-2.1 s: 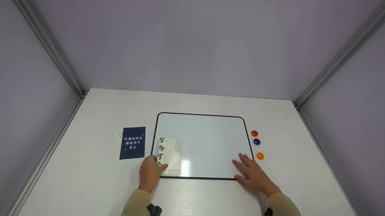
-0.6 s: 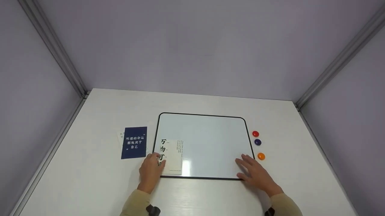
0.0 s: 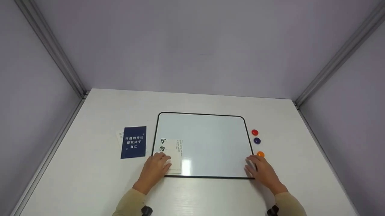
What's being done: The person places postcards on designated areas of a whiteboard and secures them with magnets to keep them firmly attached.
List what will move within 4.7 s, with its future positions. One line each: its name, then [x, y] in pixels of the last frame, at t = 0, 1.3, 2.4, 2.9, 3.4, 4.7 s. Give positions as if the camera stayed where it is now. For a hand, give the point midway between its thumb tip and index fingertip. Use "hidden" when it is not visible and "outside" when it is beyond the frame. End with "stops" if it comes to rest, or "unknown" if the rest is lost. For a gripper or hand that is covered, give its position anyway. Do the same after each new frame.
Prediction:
orange round magnet: [260, 155] [261, 155] [261, 155] [261, 154] [260, 153] [241, 150]
left hand: [171, 159] [176, 169] unknown
right hand: [246, 161] [259, 155] [260, 155] [260, 154] [259, 153] [241, 150]

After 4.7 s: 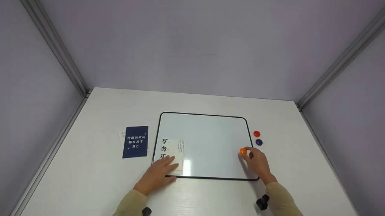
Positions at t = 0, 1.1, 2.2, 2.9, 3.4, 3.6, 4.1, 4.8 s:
orange round magnet: [243, 151] [227, 149] [208, 146] [199, 145] [192, 144] [189, 143] [184, 141] [179, 140]
right hand: [243, 151] [227, 148] [208, 146] [199, 145] [192, 144] [190, 143] [185, 141] [180, 138]

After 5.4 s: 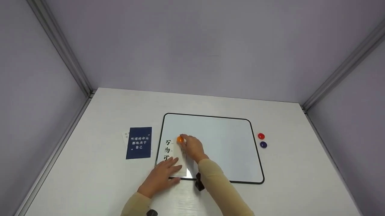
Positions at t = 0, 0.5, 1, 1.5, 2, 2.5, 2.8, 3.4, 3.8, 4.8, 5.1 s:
right hand: [181, 138] [180, 138] [178, 138] [179, 138] [179, 138] [181, 140] [183, 142] [186, 146] [191, 153] [216, 158] [222, 160]

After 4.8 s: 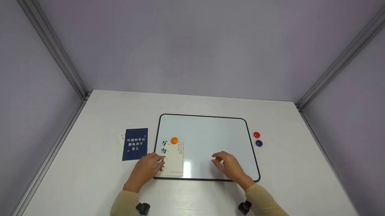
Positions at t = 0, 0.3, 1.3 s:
left hand: [165, 159] [163, 158] [150, 154]
right hand: [213, 158] [218, 159] [236, 167]

